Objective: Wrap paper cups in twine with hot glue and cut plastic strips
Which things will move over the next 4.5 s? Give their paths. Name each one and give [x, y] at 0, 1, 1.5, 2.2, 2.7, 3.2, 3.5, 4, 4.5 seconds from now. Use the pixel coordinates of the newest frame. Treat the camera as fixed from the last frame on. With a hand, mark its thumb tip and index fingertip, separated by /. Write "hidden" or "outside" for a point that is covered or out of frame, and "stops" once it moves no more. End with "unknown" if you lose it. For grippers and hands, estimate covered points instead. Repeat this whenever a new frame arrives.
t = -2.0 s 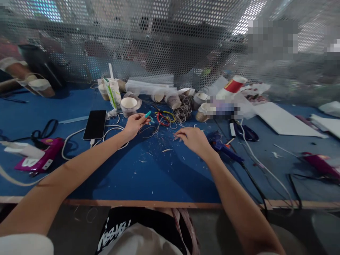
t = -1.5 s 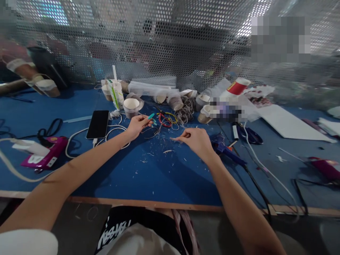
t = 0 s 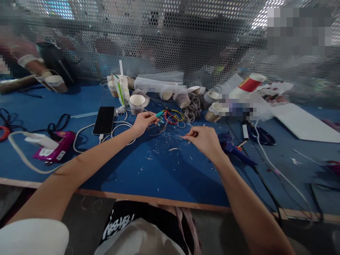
right hand: [224, 137]/[228, 140] [224, 135]/[222, 137] [224, 133]/[220, 136] [220, 132]/[220, 135] [220, 135]/[221, 137] [220, 134]/[220, 138] [220, 132]/[221, 138] [220, 133]/[219, 138] [219, 133]/[217, 134]

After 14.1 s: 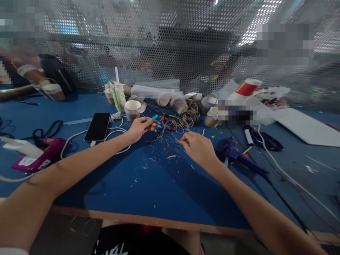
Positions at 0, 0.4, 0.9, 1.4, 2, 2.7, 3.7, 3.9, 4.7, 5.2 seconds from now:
right hand: [222, 140]/[222, 144] [220, 139]/[218, 141] [221, 139]/[220, 141] [215, 139]/[218, 134] [220, 138]/[222, 144] [220, 136]/[221, 142] [217, 139]/[217, 144] [218, 139]/[221, 145] [217, 139]/[218, 143] [218, 139]/[223, 146]

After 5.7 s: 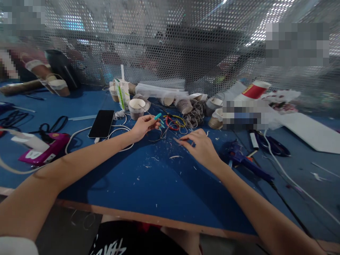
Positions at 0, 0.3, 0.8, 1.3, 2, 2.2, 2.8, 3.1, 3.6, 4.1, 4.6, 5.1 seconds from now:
left hand: [199, 117]/[198, 121] [199, 118]/[198, 121] [201, 120]/[201, 123] [201, 120]/[200, 123] [202, 119]/[200, 122] [201, 119]/[200, 123] [201, 118]/[199, 121] [202, 118]/[201, 122] [203, 119]/[203, 123] [203, 122]/[204, 124] [199, 118]/[201, 122] [200, 119]/[201, 122]
right hand: [218, 140]/[220, 143] [222, 139]/[223, 146] [221, 139]/[228, 148] [220, 140]/[223, 145] [226, 139]/[224, 142] [226, 140]/[225, 144] [224, 140]/[222, 142] [227, 139]/[222, 142] [225, 139]/[221, 144] [226, 139]/[221, 145] [224, 139]/[221, 142] [223, 140]/[225, 146]

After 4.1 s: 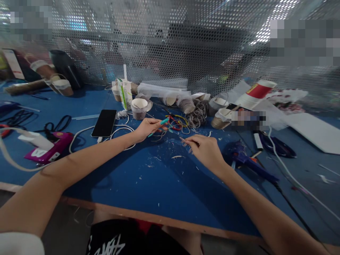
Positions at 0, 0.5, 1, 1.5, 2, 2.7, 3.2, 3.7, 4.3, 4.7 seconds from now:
right hand: [228, 139]/[223, 145] [227, 139]/[223, 142] [225, 140]/[227, 146] [226, 141]/[223, 144] [226, 143]/[227, 147] [226, 141]/[228, 146] [223, 141]/[225, 144] [226, 142]/[231, 149] [225, 141]/[224, 144] [222, 141]/[221, 148]

